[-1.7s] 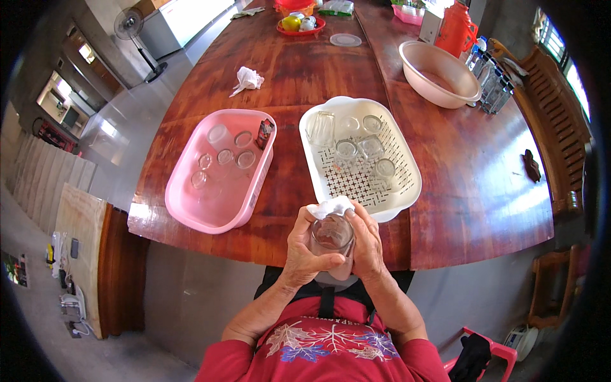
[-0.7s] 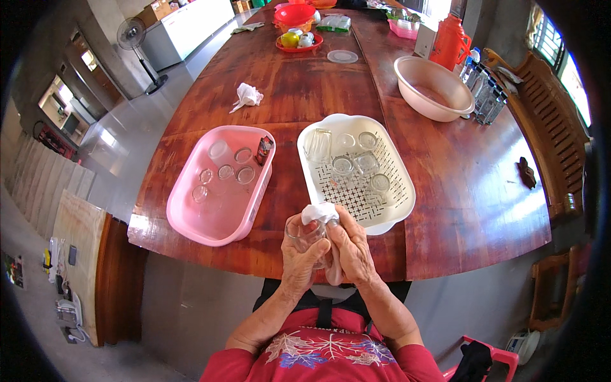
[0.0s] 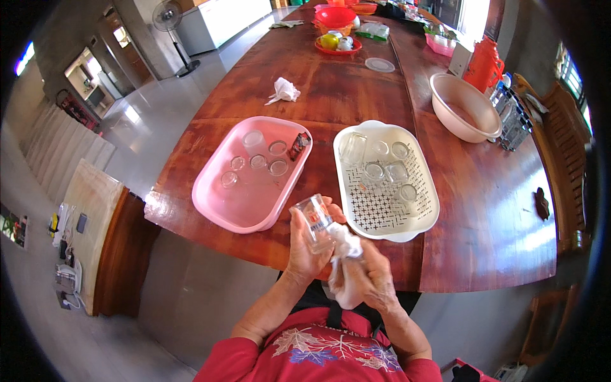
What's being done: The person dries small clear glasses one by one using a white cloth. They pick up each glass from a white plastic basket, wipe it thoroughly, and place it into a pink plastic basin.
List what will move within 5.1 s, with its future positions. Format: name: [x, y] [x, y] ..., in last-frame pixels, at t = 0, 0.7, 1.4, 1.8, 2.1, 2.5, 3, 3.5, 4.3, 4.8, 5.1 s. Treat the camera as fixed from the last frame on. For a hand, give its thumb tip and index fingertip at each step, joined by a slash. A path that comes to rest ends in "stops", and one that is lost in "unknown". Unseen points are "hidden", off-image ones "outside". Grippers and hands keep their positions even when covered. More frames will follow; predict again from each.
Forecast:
white cloth: [347, 258] [346, 251] [336, 290] [354, 258] [341, 261] stops
small clear printed glass: [315, 222] [324, 230] [336, 231] [252, 197] [224, 189] [237, 188] [247, 184] stops
left hand: [286, 209]/[327, 200] [342, 242]/[320, 201] [359, 250]/[331, 203] [258, 204]/[241, 180] [228, 201]/[210, 179] [246, 203]/[240, 183] [247, 194]/[251, 182] [249, 195]/[253, 173] [370, 189]/[361, 166] [366, 196]/[361, 171] [362, 178]/[352, 158]
right hand: [349, 257]/[348, 239] [352, 244]/[339, 228] [342, 276]/[335, 262] [357, 259]/[351, 242] [351, 264]/[347, 248] [353, 264]/[350, 247] [356, 264]/[353, 248] [353, 265]/[351, 248] [347, 265]/[347, 246] [347, 264]/[348, 244] [349, 264]/[351, 242]

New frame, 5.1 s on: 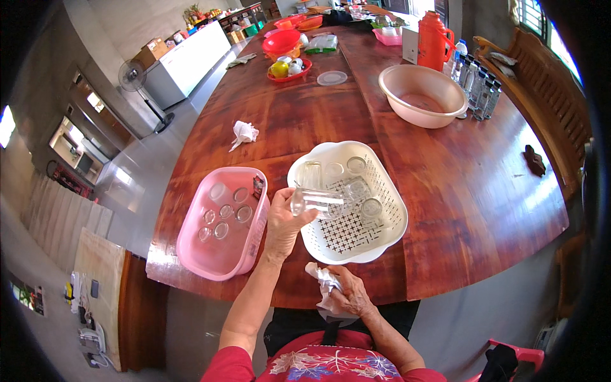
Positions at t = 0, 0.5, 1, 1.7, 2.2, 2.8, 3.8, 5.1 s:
white cloth: [326, 285] [333, 265] [311, 223] [326, 268] [319, 265] [325, 244] [334, 262] [308, 281]
small clear glass with red and blue logo: [316, 203] [296, 246] [314, 265] [301, 269] [289, 261] [308, 280] [322, 286] [296, 256]
left hand: [314, 210]/[302, 192] [270, 237]/[294, 220] [298, 253]/[312, 245] [297, 257]/[304, 245] [305, 261]/[310, 239] [317, 291]/[307, 253] [348, 304]/[324, 269] [286, 252]/[305, 244]
right hand: [332, 289]/[330, 268] [341, 278]/[344, 254] [319, 234]/[313, 225] [330, 285]/[318, 255] [340, 276]/[363, 226] [320, 249]/[318, 238] [326, 266]/[320, 255] [300, 292]/[299, 267]

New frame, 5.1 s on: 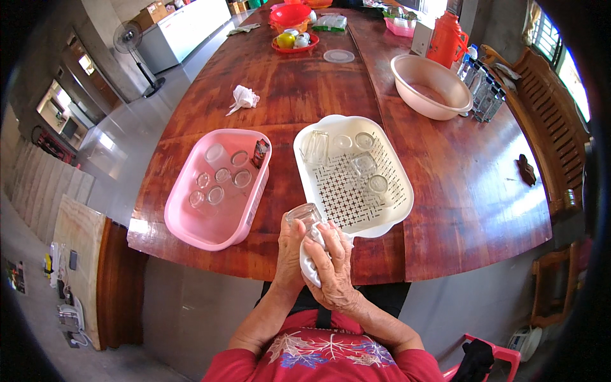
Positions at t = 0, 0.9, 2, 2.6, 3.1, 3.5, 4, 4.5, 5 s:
white cloth: [316, 254] [326, 238] [322, 244] [316, 223] [311, 236] [335, 243] [335, 260] [348, 274] [336, 254]
small clear glass with red and blue logo: [306, 225] [303, 233] [294, 231] [302, 238] [291, 225] [293, 219] [305, 223] [314, 233] [321, 237]
left hand: [293, 221]/[311, 215] [309, 227]/[311, 214] [290, 246]/[301, 205] [326, 252]/[280, 204] [268, 226]/[286, 202] [256, 215]/[290, 204] [304, 226]/[296, 198] [313, 239]/[299, 204] [322, 257]/[302, 204]
right hand: [305, 266]/[310, 238] [318, 245]/[322, 213] [310, 260]/[310, 218] [311, 221]/[302, 213] [301, 253]/[302, 215] [327, 253]/[336, 232] [335, 245]/[322, 236] [338, 257]/[323, 243] [328, 266]/[325, 234]

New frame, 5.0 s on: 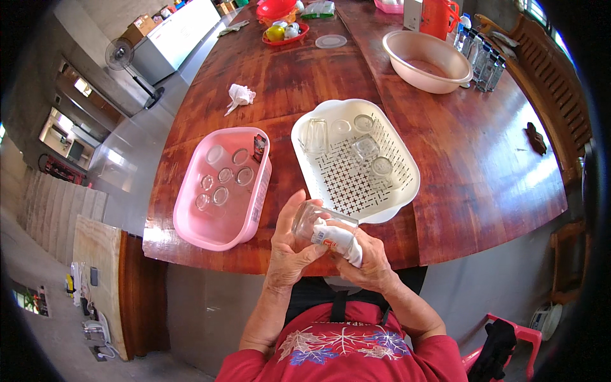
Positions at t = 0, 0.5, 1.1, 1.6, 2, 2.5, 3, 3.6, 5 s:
white cloth: [342, 244] [344, 268] [349, 268] [344, 275] [343, 270] [356, 286] [351, 283] [367, 252] [342, 228]
small clear glass with red and blue logo: [324, 228] [321, 238] [325, 241] [321, 241] [327, 245] [326, 259] [324, 258] [311, 242] [303, 224]
left hand: [326, 249]/[303, 196] [323, 254]/[303, 203] [327, 259]/[308, 208] [327, 260]/[298, 207] [329, 254]/[321, 215] [319, 269]/[312, 224] [330, 281]/[316, 229] [323, 260]/[293, 220] [297, 235]/[289, 207]
right hand: [335, 258]/[329, 225] [333, 275]/[315, 242] [344, 282]/[317, 237] [330, 280]/[311, 240] [333, 281]/[318, 255] [339, 289]/[320, 266] [338, 291]/[316, 257] [364, 257]/[363, 226] [346, 221]/[338, 203]

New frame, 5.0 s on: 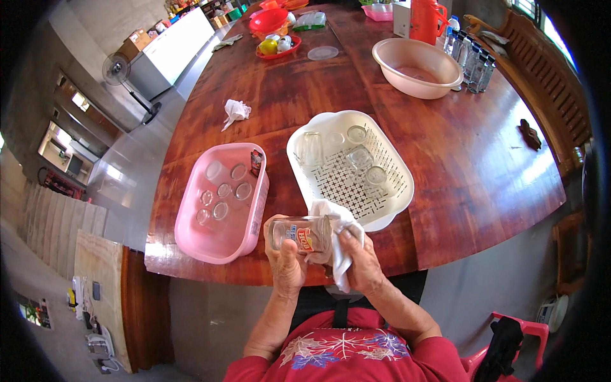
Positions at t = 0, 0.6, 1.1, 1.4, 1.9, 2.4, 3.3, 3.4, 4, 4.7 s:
white cloth: [339, 237] [342, 255] [349, 262] [365, 259] [342, 242] [340, 259] [335, 238] [328, 248] [334, 250] [331, 241]
small clear glass with red and blue logo: [301, 235] [306, 244] [306, 244] [310, 247] [317, 253] [305, 273] [300, 248] [301, 252] [319, 254] [316, 237]
left hand: [295, 246]/[286, 219] [319, 255]/[285, 224] [314, 262]/[285, 228] [314, 264]/[290, 228] [331, 272]/[297, 234] [311, 303]/[333, 257] [320, 262]/[301, 229] [322, 263]/[305, 231] [324, 264]/[321, 233] [314, 235]/[322, 218]
right hand: [342, 230]/[334, 213] [339, 250]/[330, 231] [340, 262]/[330, 248] [384, 245]/[357, 235] [333, 246]/[332, 228] [331, 283]/[309, 272] [344, 256]/[336, 235] [342, 262]/[326, 245] [347, 262]/[332, 252] [331, 258]/[325, 240]

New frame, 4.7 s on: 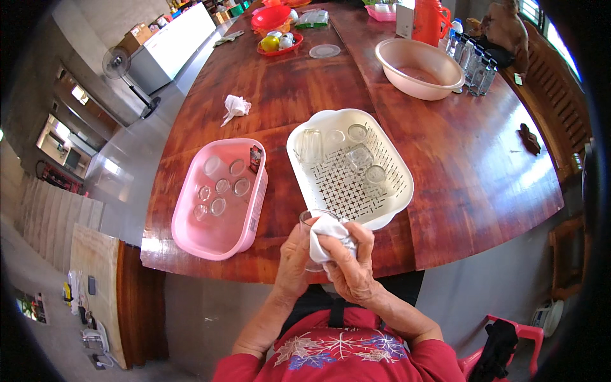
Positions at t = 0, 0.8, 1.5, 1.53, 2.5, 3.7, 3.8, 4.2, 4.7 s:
white cloth: [329, 239] [326, 247] [315, 238] [316, 238] [345, 233] [323, 289] [325, 291] [365, 247] [376, 250]
small clear glass with red and blue logo: [314, 235] [303, 224] [302, 219] [305, 220] [324, 250] [315, 229] [317, 227] [215, 214] [201, 229]
left hand: [312, 232]/[321, 216] [280, 227]/[310, 210] [293, 229]/[312, 209] [305, 231]/[315, 211] [343, 264]/[321, 228] [328, 251]/[301, 213] [328, 248]/[301, 209] [215, 223]/[206, 208] [216, 240]/[203, 222]
right hand: [329, 256]/[324, 237] [327, 259]/[331, 235] [318, 257]/[318, 234] [318, 254]/[317, 232] [346, 217]/[337, 210] [323, 262]/[315, 251] [328, 268]/[317, 256] [370, 250]/[362, 234] [382, 252]/[372, 235]

